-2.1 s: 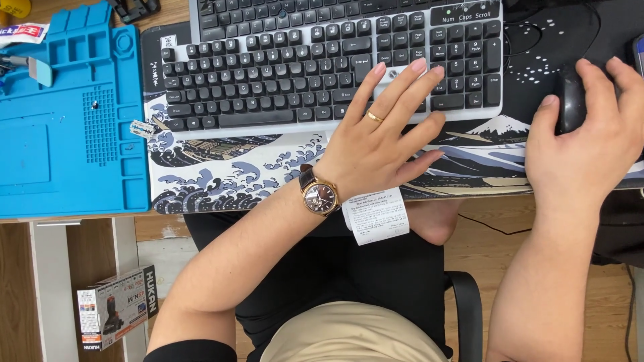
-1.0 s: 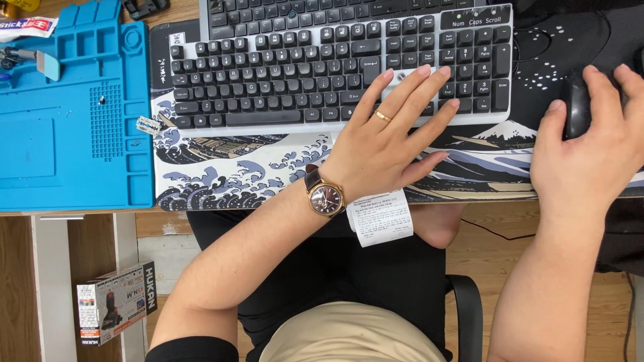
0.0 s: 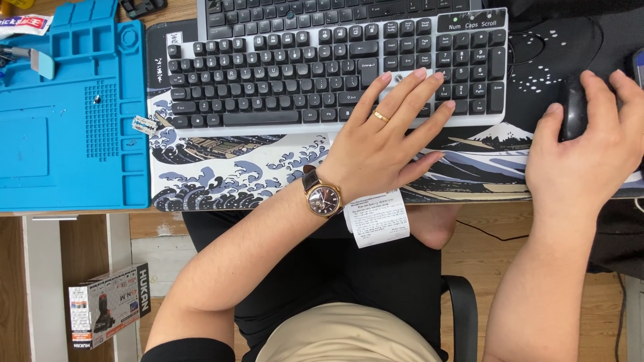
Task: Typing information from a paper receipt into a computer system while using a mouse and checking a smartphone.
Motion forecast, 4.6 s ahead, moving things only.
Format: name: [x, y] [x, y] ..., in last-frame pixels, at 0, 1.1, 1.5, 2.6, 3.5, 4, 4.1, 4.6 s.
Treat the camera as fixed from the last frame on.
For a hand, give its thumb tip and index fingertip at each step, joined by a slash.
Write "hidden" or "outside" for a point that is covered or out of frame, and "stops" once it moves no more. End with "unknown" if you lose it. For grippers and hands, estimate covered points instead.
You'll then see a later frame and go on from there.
black computer mouse: [576, 108] [575, 105] [574, 103] [581, 117] [554, 102] stops
left hand: [447, 151]/[452, 106] [468, 105]/[472, 60] [483, 108]/[472, 43] [289, 165]/[267, 110] [211, 158]/[189, 123] [214, 153]/[195, 128] [214, 152]/[196, 128] [214, 152]/[200, 131]
right hand: [559, 108]/[585, 76] [558, 106]/[585, 75] [559, 109]/[586, 75] [561, 116]/[590, 85] [539, 107]/[564, 71] [538, 105]/[565, 68] stops

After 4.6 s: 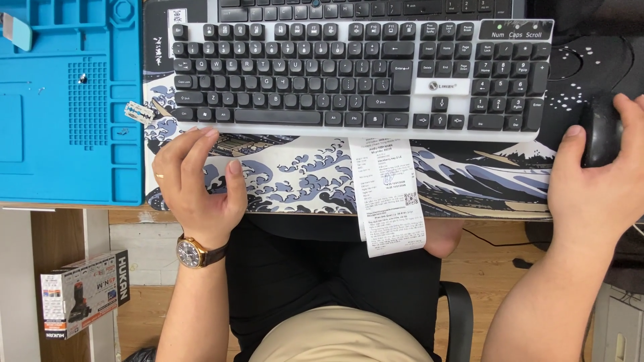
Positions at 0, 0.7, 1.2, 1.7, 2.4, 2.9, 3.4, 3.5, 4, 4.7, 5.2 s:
right hand: [582, 132]/[622, 98] [581, 134]/[616, 100] [580, 138]/[609, 105] [582, 139]/[625, 100] [591, 132]/[626, 102] unknown

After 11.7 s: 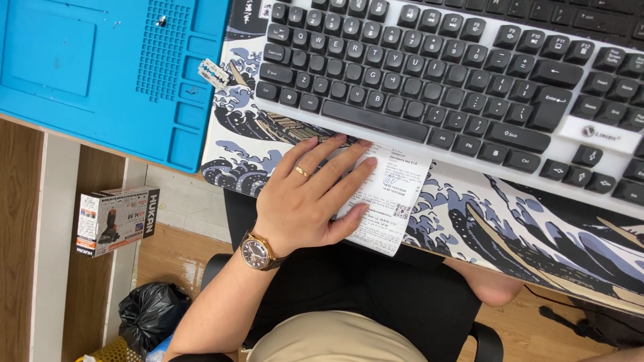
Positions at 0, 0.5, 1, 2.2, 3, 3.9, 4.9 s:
white paper receipt: [386, 197] [386, 199] [387, 199] [391, 202] [390, 202] [397, 204] [402, 206]
left hand: [367, 203]/[373, 162] [370, 204]/[376, 163] [373, 205]/[378, 163] [376, 207]/[379, 166] [376, 207]/[379, 166] [382, 209]/[385, 169] [387, 212]/[390, 170]

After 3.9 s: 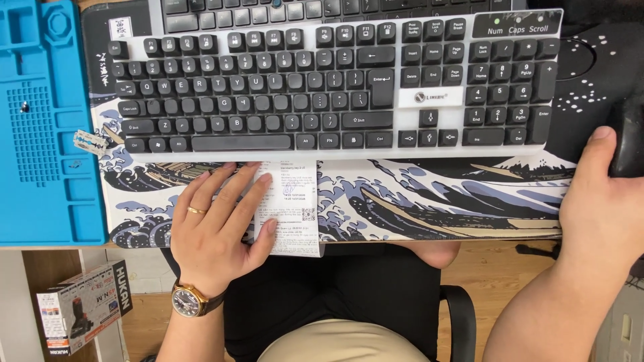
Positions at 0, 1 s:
right hand: [608, 133]/[623, 158] [603, 131]/[597, 156]

